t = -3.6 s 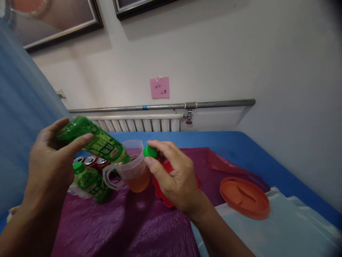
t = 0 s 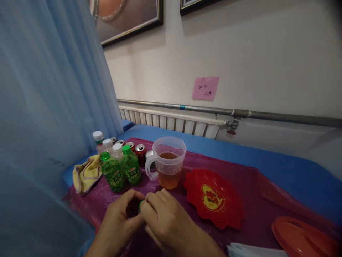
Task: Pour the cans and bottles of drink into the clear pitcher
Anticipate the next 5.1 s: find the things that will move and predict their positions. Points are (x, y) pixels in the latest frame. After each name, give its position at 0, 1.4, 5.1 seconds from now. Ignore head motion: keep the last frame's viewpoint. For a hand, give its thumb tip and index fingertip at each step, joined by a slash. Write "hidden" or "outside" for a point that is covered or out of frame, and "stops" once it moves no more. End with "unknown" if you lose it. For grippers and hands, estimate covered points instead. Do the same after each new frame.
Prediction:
green bottle cap: (142, 206) hidden (117, 160)
orange pitcher lid: (305, 239) (305, 239) (210, 179)
left hand: (148, 212)/(145, 204) (108, 156)/(108, 151) unknown
right hand: (145, 211)/(143, 215) (151, 204)/(150, 209) (232, 209)/(221, 206)

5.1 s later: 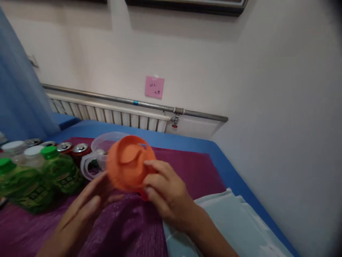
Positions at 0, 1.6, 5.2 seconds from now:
orange pitcher lid: (131, 164) (93, 130) (114, 162)
right hand: (152, 184)/(145, 184) (135, 166)/(129, 156) (124, 183)/(127, 153)

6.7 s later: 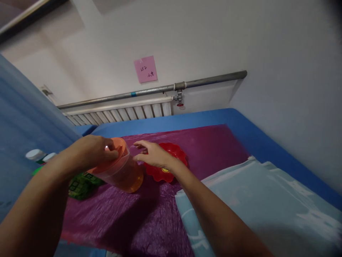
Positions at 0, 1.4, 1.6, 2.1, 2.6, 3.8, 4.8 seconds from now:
orange pitcher lid: (111, 155) (108, 153) (110, 155) (112, 154) (113, 155) (113, 156) (113, 147)
left hand: (114, 154)/(110, 160) (115, 147)/(106, 138) (116, 146)/(111, 141) (116, 148)/(114, 148) (111, 157)/(115, 153) (114, 157)/(113, 156) unknown
right hand: (132, 158)/(130, 144) (128, 169)/(128, 142) (126, 173)/(125, 145) (126, 176)/(126, 144) (126, 176)/(126, 143) (125, 177)/(127, 145) (178, 150)/(174, 148)

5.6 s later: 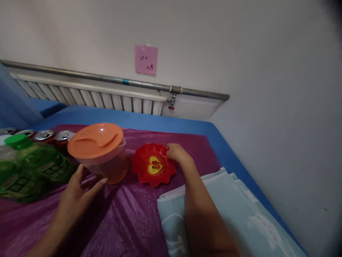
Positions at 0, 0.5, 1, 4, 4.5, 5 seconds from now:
green tea bottle: (20, 186) (20, 186) (20, 186) (123, 208) (153, 199) (164, 190)
green bottle cap: (4, 168) (4, 168) (4, 168) hidden (62, 215) (67, 217)
left hand: (109, 178)/(100, 164) (93, 187)/(95, 178) outside/(32, 204) unknown
right hand: (163, 153)/(165, 150) (151, 163)/(152, 164) (189, 187)/(160, 188) outside/(110, 224) outside/(143, 204) (131, 226)/(154, 189)

